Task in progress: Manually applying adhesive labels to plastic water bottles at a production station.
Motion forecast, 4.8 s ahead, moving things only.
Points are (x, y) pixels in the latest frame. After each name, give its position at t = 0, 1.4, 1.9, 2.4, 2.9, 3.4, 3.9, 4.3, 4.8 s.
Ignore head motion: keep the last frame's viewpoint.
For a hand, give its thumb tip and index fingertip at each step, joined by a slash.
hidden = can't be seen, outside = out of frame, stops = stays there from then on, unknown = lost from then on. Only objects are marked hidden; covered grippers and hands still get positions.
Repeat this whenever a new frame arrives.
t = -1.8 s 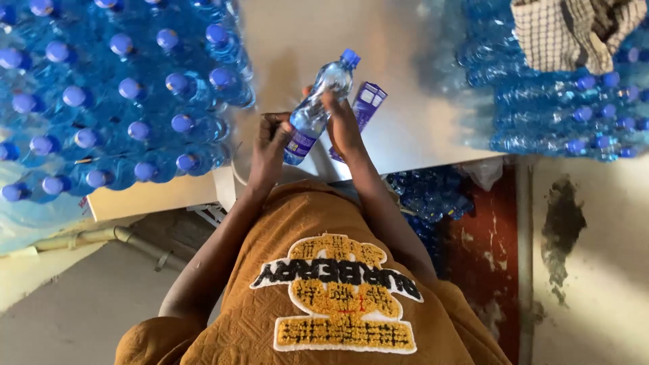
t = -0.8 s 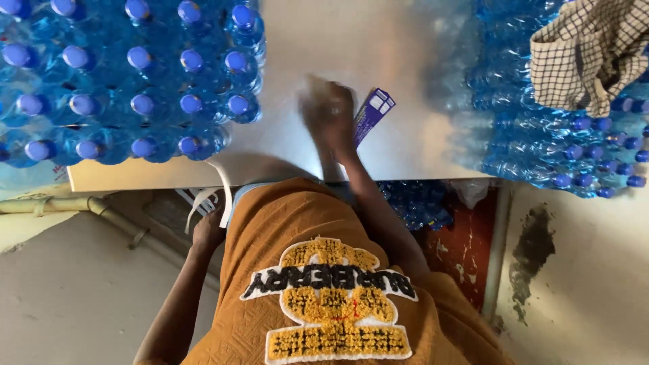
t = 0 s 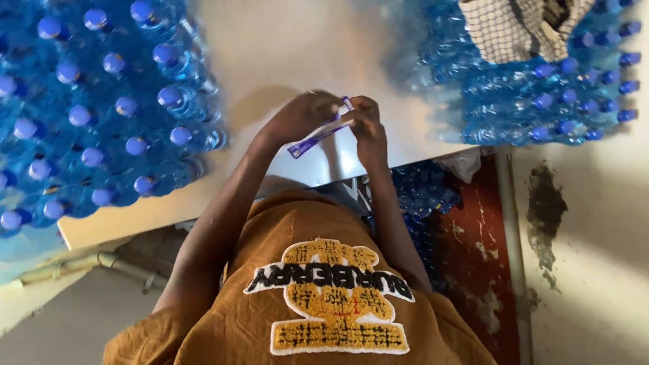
stack of purple labels: (319, 134) (332, 125) stops
purple adhesive label: hidden (286, 78) (306, 179) (358, 201) (372, 196) (363, 245) (481, 149) (449, 63) (437, 78)
left hand: (335, 110)/(341, 104) (264, 75)/(265, 65) (311, 162)/(307, 147) (350, 176)/(336, 165) (344, 204)/(336, 202) (365, 248)/(356, 243) (274, 263)/(270, 244) (354, 45)/(329, 20) outside
right hand: (350, 121)/(341, 116) (340, 202)/(340, 194) (319, 163)/(319, 157) (356, 176)/(353, 176) (385, 186)/(383, 182) (365, 237)/(360, 230) (529, 172)/(526, 173) (456, 120)/(450, 103) (457, 87)/(462, 72)

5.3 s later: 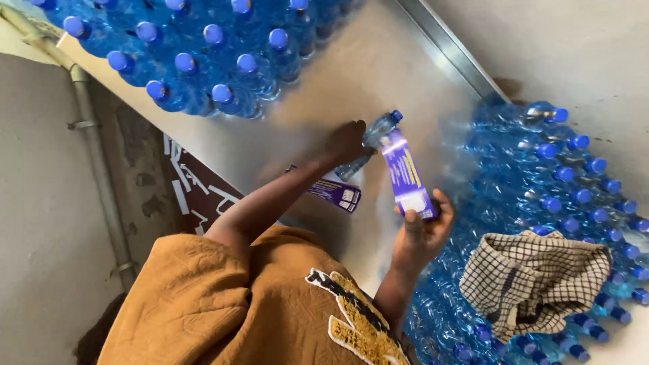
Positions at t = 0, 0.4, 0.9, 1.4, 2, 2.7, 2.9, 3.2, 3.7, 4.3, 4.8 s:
blue plastic water bottle: (367, 142) (376, 134) (376, 134) (376, 134) (367, 133) (349, 129) (350, 124) (365, 145) (353, 170) (225, 158) (206, 124)
purple adhesive label: (408, 175) (351, 157) (346, 154) (343, 152) (341, 151) (319, 141) (314, 134) (323, 155) (320, 188) hidden hidden
left hand: (376, 152)/(363, 136) (368, 162)/(357, 166) (352, 146)/(344, 151) (350, 146)/(328, 143) (340, 137)/(340, 135) (319, 129)/(313, 130) (323, 136)/(311, 120) (338, 167)/(327, 144) (320, 176)/(316, 168) (241, 174)/(222, 144) (233, 126)/(191, 113)
right hand: (410, 212)/(440, 194) (371, 185)/(371, 187) (375, 169)/(367, 176) (377, 164)/(369, 170) (365, 155)/(362, 154) (355, 121)/(348, 120) (353, 111)/(349, 110) (401, 139)/(368, 125) (400, 159)/(371, 135) (216, 170)/(230, 130) (329, 157)/(341, 145)

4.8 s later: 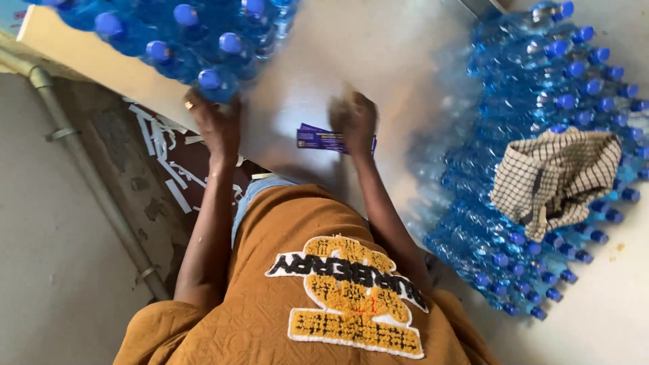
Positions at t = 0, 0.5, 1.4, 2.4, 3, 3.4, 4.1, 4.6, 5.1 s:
blue plastic water bottle: (215, 87) (229, 86) stops
stack of purple labels: (330, 140) (339, 145) (379, 169) stops
purple adhesive label: hidden hidden (375, 141) (403, 160) (412, 141) (254, 74) (316, 166) (324, 193) (498, 137)
left hand: (236, 91)/(191, 83) (298, 127)/(288, 110) (394, 119)/(393, 115) (376, 118)/(375, 114) (408, 142)/(410, 138) (199, 51)/(191, 36) (334, 165)/(329, 139) (338, 158)/(326, 147) (233, 169)/(229, 169)
right hand: (340, 105)/(350, 89) (374, 136)/(369, 131) (394, 137)/(390, 146) (427, 155)/(419, 158) (422, 146)/(418, 139) (310, 136)/(308, 131) (323, 151)/(323, 153) (325, 158)/(327, 165) (535, 180)/(519, 187)

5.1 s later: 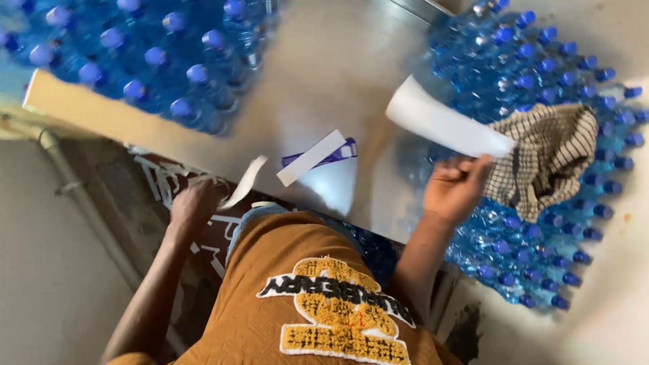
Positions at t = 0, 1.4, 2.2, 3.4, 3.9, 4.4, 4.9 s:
blue plastic water bottle: hidden (370, 85) (370, 85) (370, 85) (365, 85) (347, 85) (356, 78)
purple adhesive label: (446, 124) (368, 97) (358, 101) (344, 105) (351, 101) (334, 101) (335, 89)
left hand: (215, 195)/(212, 196) (367, 124)/(359, 101) (354, 94)/(349, 94) (345, 104)/(327, 95) (350, 84)/(349, 86) (324, 94)/(325, 94) (339, 77)/(334, 81)
right hand: (489, 157)/(477, 167) (389, 109)/(394, 105) (387, 107)/(380, 116) (382, 113)/(375, 119) (370, 107)/(365, 114) (365, 85)/(356, 92) (356, 66)/(354, 72)

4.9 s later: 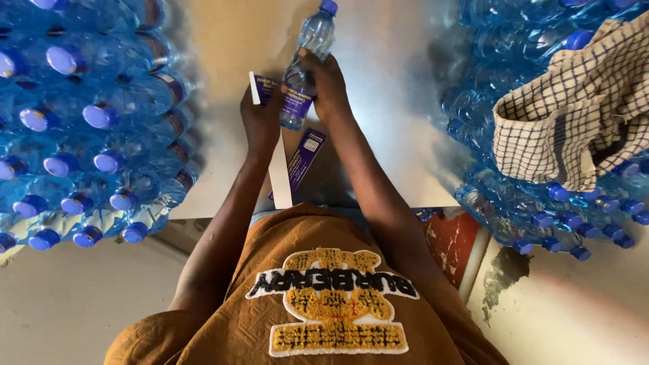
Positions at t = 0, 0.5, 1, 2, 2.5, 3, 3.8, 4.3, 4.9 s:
blue plastic water bottle: (307, 66) (324, 70) (330, 81) hidden hidden hidden hidden hidden hidden
purple adhesive label: (286, 97) (285, 103) (303, 123) hidden hidden hidden hidden hidden hidden
purple adhesive label: (279, 172) (279, 172) (279, 172) (279, 172) (286, 166) (284, 170) (279, 183) (255, 217) outside
left hand: (283, 86)/(280, 91) (293, 104)/(281, 82) (301, 105)/(295, 88) (236, 131)/(238, 128) (259, 129)/(260, 123) (288, 146)/(272, 132) (255, 168)/(255, 157) (229, 212)/(226, 210) outside
right hand: (300, 51)/(303, 51) (352, 48)/(316, 42) (366, 59)/(320, 52) (180, 39)/(172, 20) (284, 138)/(279, 123) (290, 149)/(294, 126) (277, 167)/(275, 163) (259, 210)/(257, 195) (242, 231)/(243, 225)

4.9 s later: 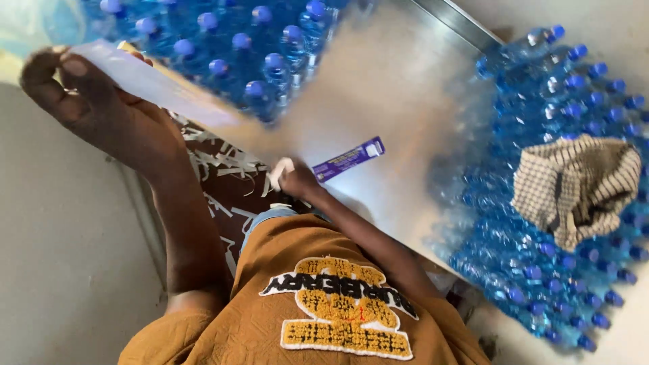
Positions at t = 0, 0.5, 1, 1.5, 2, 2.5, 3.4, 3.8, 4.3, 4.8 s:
blue plastic water bottle: hidden hidden hidden hidden hidden (446, 95) (446, 95) (446, 95) (432, 94) (417, 86)
purple adhesive label: (157, 89) (273, 119) (361, 105) (506, 148) (470, 161) (432, 112) (419, 113) (413, 115) (408, 111) (396, 102)
left hand: (89, 52)/(84, 63) (278, 106)/(266, 100) (285, 107)/(279, 115) (378, 132)/(376, 119) unknown
right hand: (279, 178)/(283, 175) (290, 115)/(288, 108) (389, 118)/(393, 113) (535, 189)/(532, 193) (473, 183)/(484, 185) (450, 138)/(462, 137) (442, 132)/(429, 138) (440, 129)/(430, 134) (423, 120)/(415, 121) (424, 98)/(411, 99)

